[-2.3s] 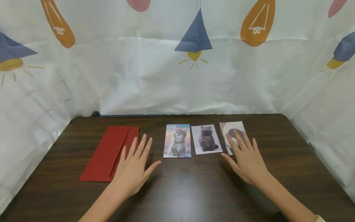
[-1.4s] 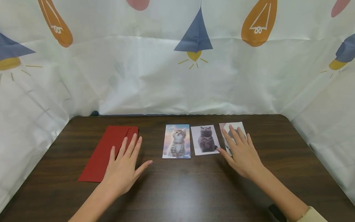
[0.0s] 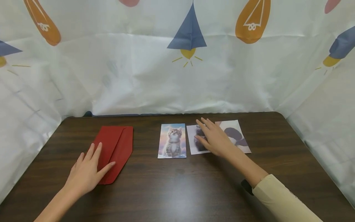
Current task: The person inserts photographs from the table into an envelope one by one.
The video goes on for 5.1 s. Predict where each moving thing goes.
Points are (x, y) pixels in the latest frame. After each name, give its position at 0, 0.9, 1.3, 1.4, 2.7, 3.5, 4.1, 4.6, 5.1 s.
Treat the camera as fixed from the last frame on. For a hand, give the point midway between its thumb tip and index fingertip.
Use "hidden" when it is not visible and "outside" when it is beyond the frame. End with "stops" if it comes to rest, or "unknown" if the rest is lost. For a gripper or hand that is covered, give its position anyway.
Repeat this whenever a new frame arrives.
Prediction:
left hand: (100, 153) (95, 154) (93, 154) (92, 154) (92, 155) (93, 155) (93, 154) stops
right hand: (192, 129) (186, 127) (184, 125) (182, 125) (178, 127) (178, 125) stops

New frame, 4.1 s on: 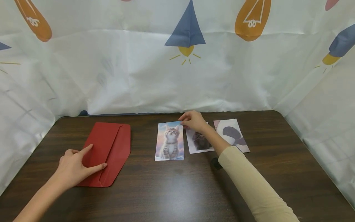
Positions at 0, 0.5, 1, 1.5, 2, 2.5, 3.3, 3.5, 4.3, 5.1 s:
red envelope: (106, 153) (107, 152) (107, 150) (109, 148) (112, 146) (118, 143) (134, 138) (137, 137) (141, 135) (145, 133)
tabby kitten photo with pastel background: (170, 141) (170, 141) (170, 141) (170, 141) (170, 141) (167, 142) (164, 140) (163, 140) stops
left hand: (89, 155) (90, 155) (91, 154) (92, 153) (97, 151) (104, 149) (123, 143) (126, 142) (131, 141) (135, 140)

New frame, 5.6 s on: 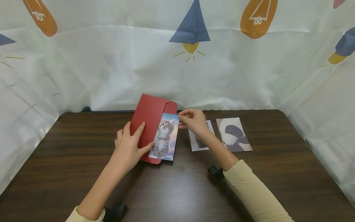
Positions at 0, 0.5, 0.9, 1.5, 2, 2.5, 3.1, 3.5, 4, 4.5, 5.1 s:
red envelope: (152, 128) (156, 126) (157, 124) (162, 123) (165, 122) (166, 122) (168, 124) (168, 126) stops
tabby kitten photo with pastel background: (164, 136) (165, 135) (166, 134) (169, 133) stops
left hand: (141, 135) (145, 133) (147, 131) (153, 130) (155, 131) stops
right hand: (173, 116) (172, 115) (172, 115) (172, 114) (172, 114) (172, 113) (172, 114) (172, 116) (172, 117) (180, 114) (191, 111)

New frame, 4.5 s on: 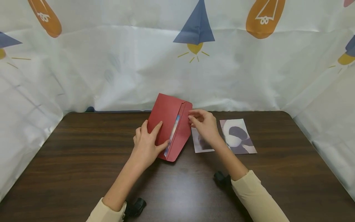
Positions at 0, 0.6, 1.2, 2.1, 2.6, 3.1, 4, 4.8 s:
right hand: (183, 115) (195, 112) (203, 110) (209, 117) (209, 122) (209, 125) (211, 125) (214, 119)

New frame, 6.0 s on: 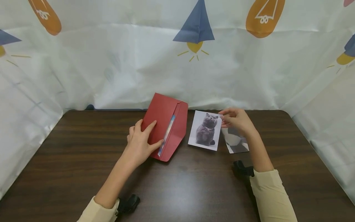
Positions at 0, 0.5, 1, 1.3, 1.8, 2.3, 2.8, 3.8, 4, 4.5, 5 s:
red envelope: (164, 126) (163, 127) (164, 128) (166, 128) (167, 127) (168, 127) (168, 128) (169, 128) (169, 128) (172, 128) (174, 129)
tabby kitten photo with pastel background: (167, 134) (167, 135) (168, 136) (170, 136) (171, 136) (172, 137) (171, 138) (166, 155) stops
gray cat photo with white background: (205, 130) (203, 130) (199, 132) (198, 133) (194, 133) (192, 134) (190, 134) (185, 136) (184, 137) stops
left hand: (152, 133) (152, 133) (153, 134) (155, 134) (156, 134) (158, 135) (158, 135) (159, 135) (160, 135) (161, 136) (162, 137)
right hand: (215, 116) (214, 116) (211, 117) (209, 118) (206, 119) (204, 119) (203, 119) (197, 122) (196, 122) (195, 123) (192, 123)

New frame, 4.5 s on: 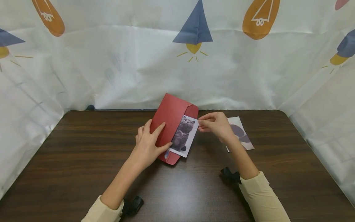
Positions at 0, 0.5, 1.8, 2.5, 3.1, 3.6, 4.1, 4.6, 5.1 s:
red envelope: (172, 127) (174, 128) (176, 130) (178, 132) (179, 132) (177, 131) (177, 128) (180, 128) (183, 129)
left hand: (161, 135) (162, 136) (165, 137) (166, 139) (166, 139) (165, 139) (165, 135) (167, 134) (170, 135)
right hand: (194, 122) (191, 122) (186, 124) (186, 122) (186, 122) (188, 121) (198, 117) (209, 112) (219, 109)

